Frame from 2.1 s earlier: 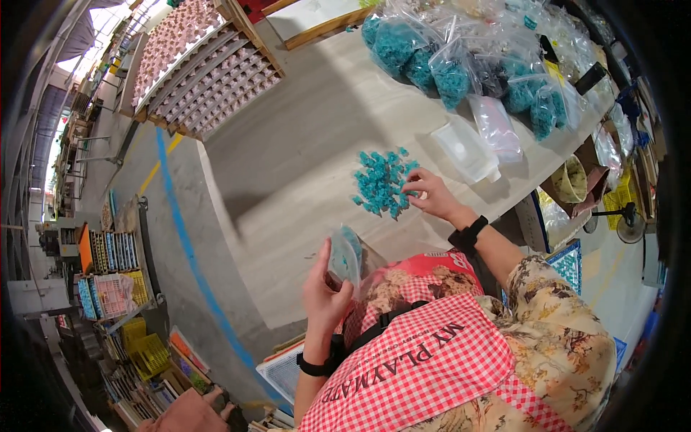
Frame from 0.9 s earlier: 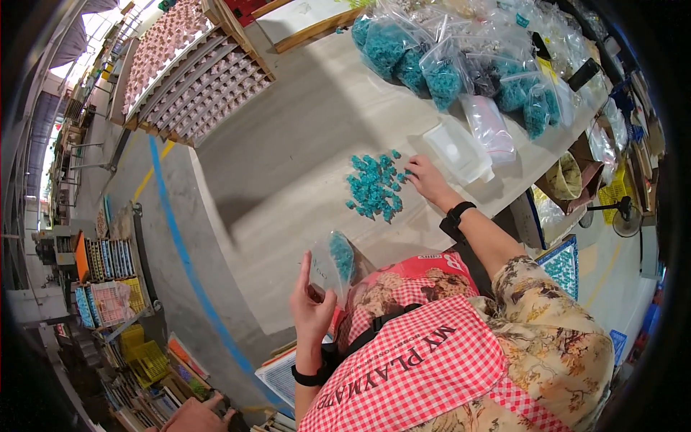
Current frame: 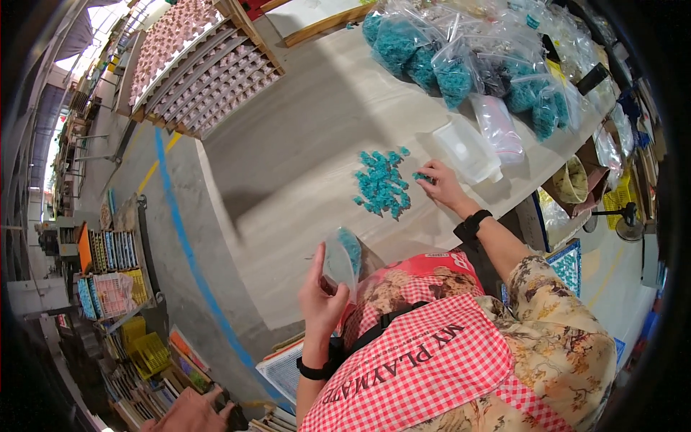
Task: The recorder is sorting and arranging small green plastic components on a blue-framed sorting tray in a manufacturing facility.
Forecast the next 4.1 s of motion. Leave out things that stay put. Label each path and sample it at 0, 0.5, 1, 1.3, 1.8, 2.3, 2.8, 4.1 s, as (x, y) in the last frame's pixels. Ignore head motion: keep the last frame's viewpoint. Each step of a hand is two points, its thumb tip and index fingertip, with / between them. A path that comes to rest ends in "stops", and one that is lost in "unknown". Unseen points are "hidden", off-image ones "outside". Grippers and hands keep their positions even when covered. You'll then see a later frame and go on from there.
right hand: (420, 182)/(417, 173) (344, 290)/(345, 284) (410, 225)/(398, 204) (440, 197)/(433, 181) (431, 192)/(424, 181) (434, 203)/(434, 191) (426, 199)/(422, 182) (413, 213)/(412, 208)

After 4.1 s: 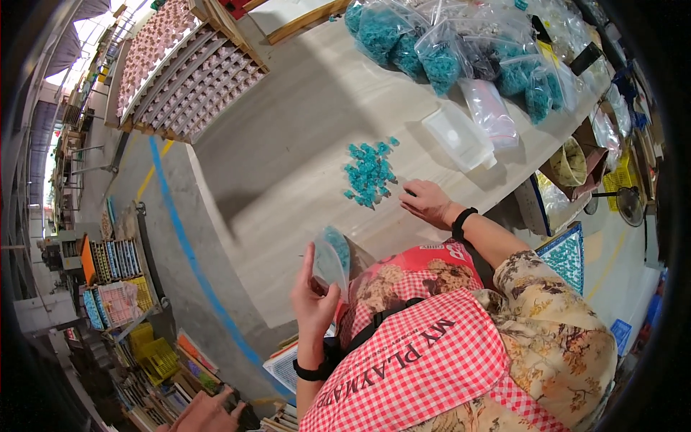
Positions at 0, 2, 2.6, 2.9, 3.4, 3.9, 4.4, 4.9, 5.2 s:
clear zip bag of teal parts: (333, 256) (332, 258) (314, 256) (305, 268) (308, 265) stops
small handful of teal plastic parts: (410, 193) (404, 182) (314, 263) hidden hidden hidden hidden hidden hidden
left hand: (331, 285)/(307, 245) (332, 281)/(310, 243) (318, 278)/(286, 245) (310, 287)/(277, 253) (313, 287)/(283, 252) stops
right hand: (406, 204)/(405, 199) (395, 161)/(398, 175) (310, 263)/(302, 261) (362, 167)/(348, 154) (418, 185)/(406, 166) (429, 173)/(421, 162) (424, 181)/(416, 174) (417, 182)/(415, 164) (420, 180)/(415, 169)

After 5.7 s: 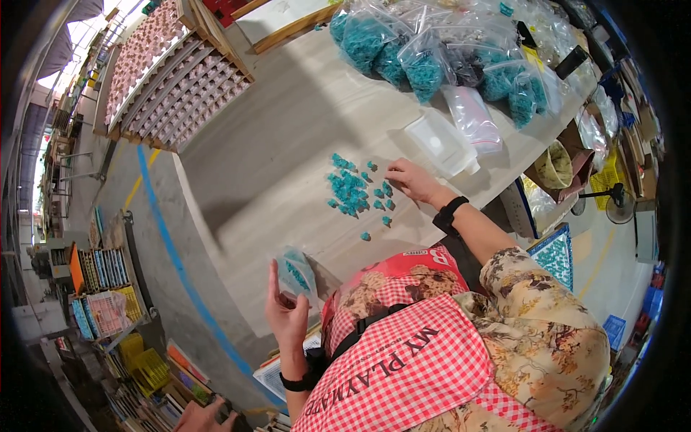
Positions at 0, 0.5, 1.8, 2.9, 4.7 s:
right hand: (398, 183)/(385, 178) (393, 191)/(387, 182) (388, 192)/(381, 182) (368, 206)/(366, 193) (355, 217)/(352, 209)

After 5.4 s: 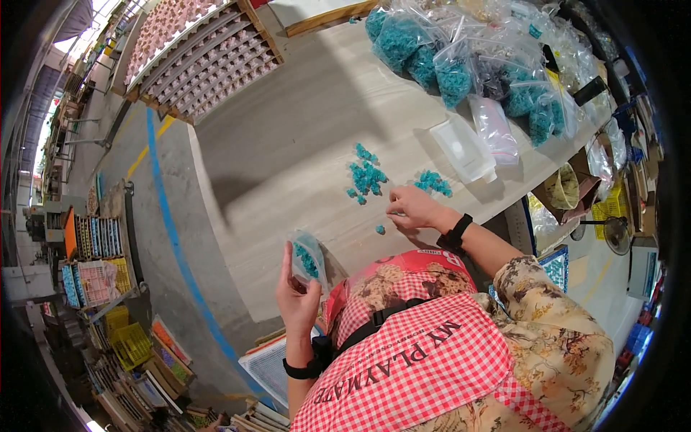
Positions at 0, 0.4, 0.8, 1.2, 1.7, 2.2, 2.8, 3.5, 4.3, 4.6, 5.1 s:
clear zip bag of teal parts: (307, 259) (307, 260) (310, 258) (313, 257) (324, 255) (329, 252) (340, 246) (334, 236) (336, 246) stops
large handful of teal plastic parts: (433, 184) (433, 184) (433, 184) (421, 195) (419, 192) (425, 190) (370, 211) (353, 242) hidden hidden hidden
left hand: (311, 282)/(284, 244) (311, 284)/(284, 246) (314, 282)/(289, 243) (315, 279)/(292, 238) (325, 275)/(308, 232) (330, 275)/(315, 230) (335, 266)/(322, 227) (330, 262)/(306, 223) (325, 272)/(307, 230) (327, 272)/(309, 230) (336, 267)/(315, 224)
right hand: (395, 217)/(389, 211) (379, 205)/(376, 198) (386, 228)/(387, 219) (420, 203)/(420, 178) (405, 216)/(401, 189) (407, 206)/(405, 198) (326, 188)/(328, 204) (328, 252)/(318, 242) (397, 225)/(392, 208) (387, 215)/(390, 209) (333, 213)/(330, 230)

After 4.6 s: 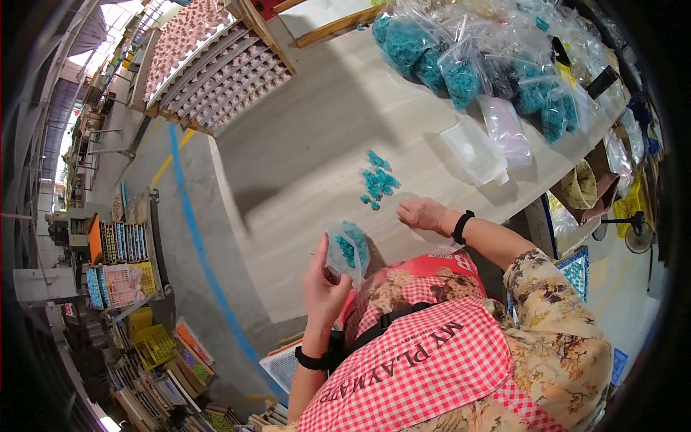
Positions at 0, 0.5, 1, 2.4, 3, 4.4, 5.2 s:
clear zip bag of teal parts: (349, 249) (352, 253) (340, 254) (336, 257) stops
left hand: (340, 276)/(322, 235) (348, 271)/(328, 230) (334, 280)/(312, 243) (323, 284)/(297, 247) stops
right hand: (402, 220)/(405, 215) (342, 219)/(339, 236) (374, 194)/(357, 183) (439, 193)/(434, 184) (436, 203)/(429, 190) (429, 185)/(420, 177) (403, 205)/(402, 193)

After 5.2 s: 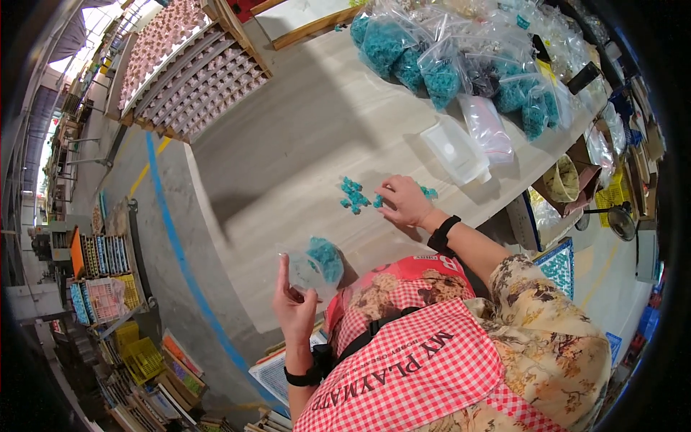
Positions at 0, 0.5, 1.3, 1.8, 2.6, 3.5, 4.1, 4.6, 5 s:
clear zip bag of teal parts: (318, 266) (319, 265) (322, 261) (329, 254) (332, 255) (328, 254) (316, 267) stops
handful of teal plastic parts: (428, 193) (409, 194) (406, 183) (413, 177) hidden (328, 256) hidden hidden hidden
left hand: (310, 291)/(281, 256) (312, 289)/(282, 253) (317, 289)/(296, 247) (330, 281)/(310, 239) (331, 277)/(313, 233) (326, 278)/(302, 240) (316, 292)/(288, 255) stops
right hand: (384, 207)/(383, 195) (410, 202)/(406, 182) (402, 195)/(400, 187) (406, 162)/(407, 168) (406, 208)/(411, 199) (327, 265)/(315, 259) (373, 198)/(350, 187) (390, 196)/(380, 176) (384, 198)/(381, 187)

